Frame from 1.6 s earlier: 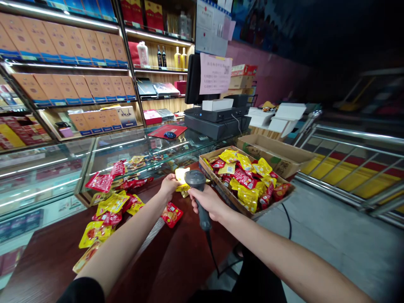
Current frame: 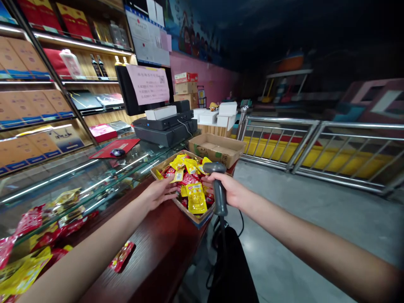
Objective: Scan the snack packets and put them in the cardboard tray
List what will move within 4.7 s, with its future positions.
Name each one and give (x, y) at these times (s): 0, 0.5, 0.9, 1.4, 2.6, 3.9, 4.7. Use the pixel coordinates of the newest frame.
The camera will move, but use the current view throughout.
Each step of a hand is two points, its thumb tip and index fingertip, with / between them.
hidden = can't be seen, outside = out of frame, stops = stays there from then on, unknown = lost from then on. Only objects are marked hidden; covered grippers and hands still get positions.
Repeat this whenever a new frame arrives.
gray handheld barcode scanner: (218, 185) (160, 199) (149, 203) (149, 204) (142, 230) (170, 190) (192, 184)
gold foil snack packet: (140, 211) (140, 211) (140, 211) (140, 206) (134, 197) (149, 190) (182, 193)
left hand: (175, 175)/(176, 179) (118, 197)/(123, 200) (119, 202)/(124, 205) (134, 208)/(134, 202) (128, 205)/(128, 198) (131, 178)/(144, 184) (149, 173)/(159, 180)
right hand: (207, 180)/(206, 178) (151, 196)/(151, 194) (140, 201)/(141, 200) (140, 202)/(140, 202) (128, 233)/(131, 238) (162, 187)/(160, 184) (185, 180)/(183, 178)

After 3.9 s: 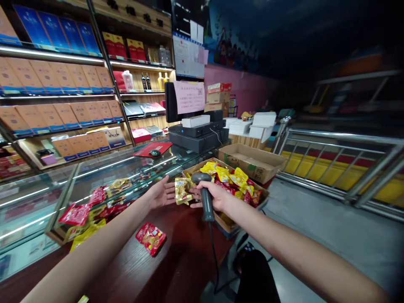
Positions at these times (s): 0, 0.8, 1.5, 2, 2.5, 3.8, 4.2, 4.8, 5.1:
gray handheld barcode scanner: (205, 194) (228, 192) (187, 197) (187, 209) (178, 225) (185, 215) (190, 214) (227, 177) (213, 182)
gold foil snack packet: (183, 190) (212, 200) stops
gold foil snack packet: (183, 198) (183, 198) (183, 198) (176, 198) (169, 193) (171, 201) (175, 202) (206, 178) hidden
left hand: (171, 176)/(179, 184) (186, 175)/(193, 183) (168, 193)/(174, 198) (176, 200)/(175, 202) (170, 203)/(168, 200) (169, 210)/(170, 207) (169, 200)/(175, 205) (198, 163)/(202, 171) (184, 172)/(188, 179)
right hand: (198, 189)/(196, 187) (220, 186)/(218, 184) (180, 196)/(182, 195) (179, 208)/(179, 207) (169, 226)/(168, 225) (177, 215)/(178, 213) (182, 210)/(182, 207) (218, 172)/(221, 171) (206, 180)/(207, 179)

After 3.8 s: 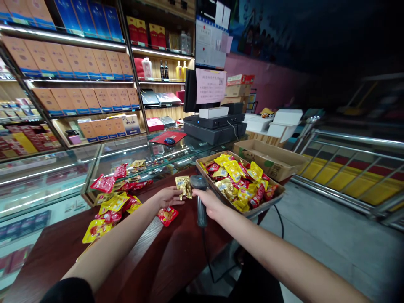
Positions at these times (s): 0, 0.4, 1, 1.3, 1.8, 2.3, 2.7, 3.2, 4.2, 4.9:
gray handheld barcode scanner: (200, 197) (204, 196) (245, 166) (230, 170) (190, 190) (182, 205) (183, 206) (183, 212) (181, 215) (192, 204)
gold foil snack packet: (183, 187) (187, 188) (219, 169) hidden hidden hidden hidden hidden hidden hidden
red snack packet: (167, 215) (167, 215) (167, 215) (167, 215) (167, 215) (167, 215) (169, 206) (167, 199) (167, 199) (173, 197)
left hand: (183, 192)/(184, 189) (185, 182)/(189, 188) (215, 151)/(217, 160) (200, 158)/(203, 166) (157, 181)/(162, 187) (154, 202)/(158, 209) (169, 205)/(172, 202) (167, 199)/(168, 195) (168, 201)/(169, 196) (172, 196)/(175, 194)
right hand: (192, 196)/(193, 194) (197, 192)/(197, 189) (236, 161)/(239, 160) (223, 168)/(224, 166) (183, 187)/(182, 186) (174, 203)/(174, 202) (175, 205)/(174, 202) (171, 210)/(174, 216) (168, 212)/(172, 220) (183, 203)/(182, 199)

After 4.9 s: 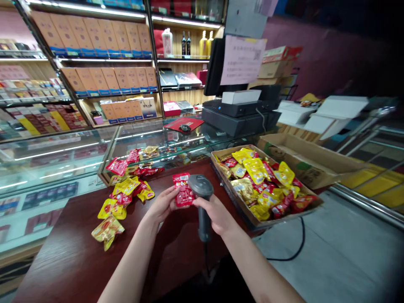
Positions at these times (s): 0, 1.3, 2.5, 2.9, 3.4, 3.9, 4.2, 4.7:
gray handheld barcode scanner: (203, 203) (231, 161) (148, 150) (173, 174) (204, 199) (197, 191) (195, 194) (187, 194)
gold foil snack packet: hidden hidden hidden hidden (183, 195) (183, 174) (188, 173) (183, 165)
red snack packet: hidden hidden (137, 162) (164, 188) (166, 195) stops
red snack packet: hidden hidden (133, 156) (158, 183) (153, 194) stops
left hand: (181, 190)/(186, 187) (186, 146)/(193, 156) (131, 142)/(134, 150) (166, 174)/(170, 180) (178, 194)/(174, 197) (187, 182)/(184, 175) (187, 177)/(186, 172) (183, 172)/(181, 166)
right hand: (193, 200)/(192, 195) (219, 156)/(218, 154) (139, 150)/(139, 146) (166, 176)/(164, 174) (195, 197)/(195, 192) (190, 189)/(188, 185) (186, 192)/(186, 189) (176, 189)/(180, 196)

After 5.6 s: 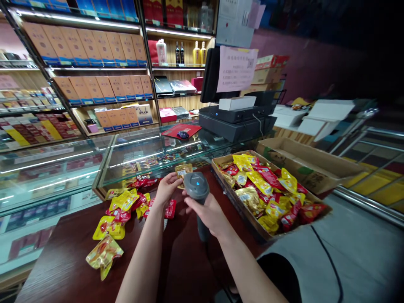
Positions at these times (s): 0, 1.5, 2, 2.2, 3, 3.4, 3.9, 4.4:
gray handheld barcode scanner: (199, 202) (260, 174) (186, 199) (179, 202) (208, 220) (215, 224) (213, 212) (217, 215)
red snack packet: (169, 209) (169, 209) (169, 209) (169, 209) (189, 204) (186, 195) (188, 177) (189, 178)
left hand: (183, 180)/(181, 174) (187, 159)/(193, 164) (155, 213)/(164, 214) (156, 220)/(162, 214) (189, 203)/(183, 204) (191, 197)/(187, 192) (192, 182)/(189, 176) (193, 184)/(190, 177)
right hand: (187, 197)/(187, 196) (247, 168)/(243, 165) (177, 196)/(176, 196) (171, 201)/(171, 199) (199, 215)/(197, 209) (202, 223)/(200, 218) (197, 206)/(198, 211) (199, 208)/(202, 213)

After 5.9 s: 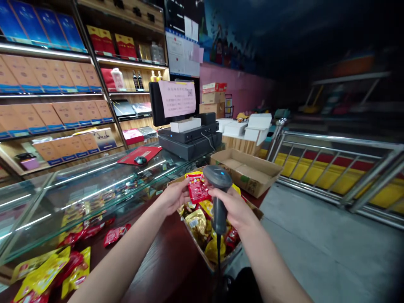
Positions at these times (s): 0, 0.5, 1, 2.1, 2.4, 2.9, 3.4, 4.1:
gray handheld barcode scanner: (219, 195) (174, 211) (129, 224) (146, 222) (144, 231) (141, 238) (148, 227) (214, 188)
red snack packet: (117, 235) (117, 235) (117, 235) (139, 207) (141, 195) (141, 195) (163, 189) (195, 182)
left hand: (190, 179)/(196, 182) (122, 197)/(131, 197) (85, 240)/(91, 238) (131, 205)/(131, 206) (134, 195)/(133, 195) (133, 192)/(133, 193) unknown
right hand: (208, 191)/(207, 185) (164, 208)/(164, 200) (120, 225)/(119, 223) (136, 225)/(136, 216) (132, 233)/(134, 235) (129, 239)/(133, 242) (137, 228)/(139, 223) (203, 183)/(203, 179)

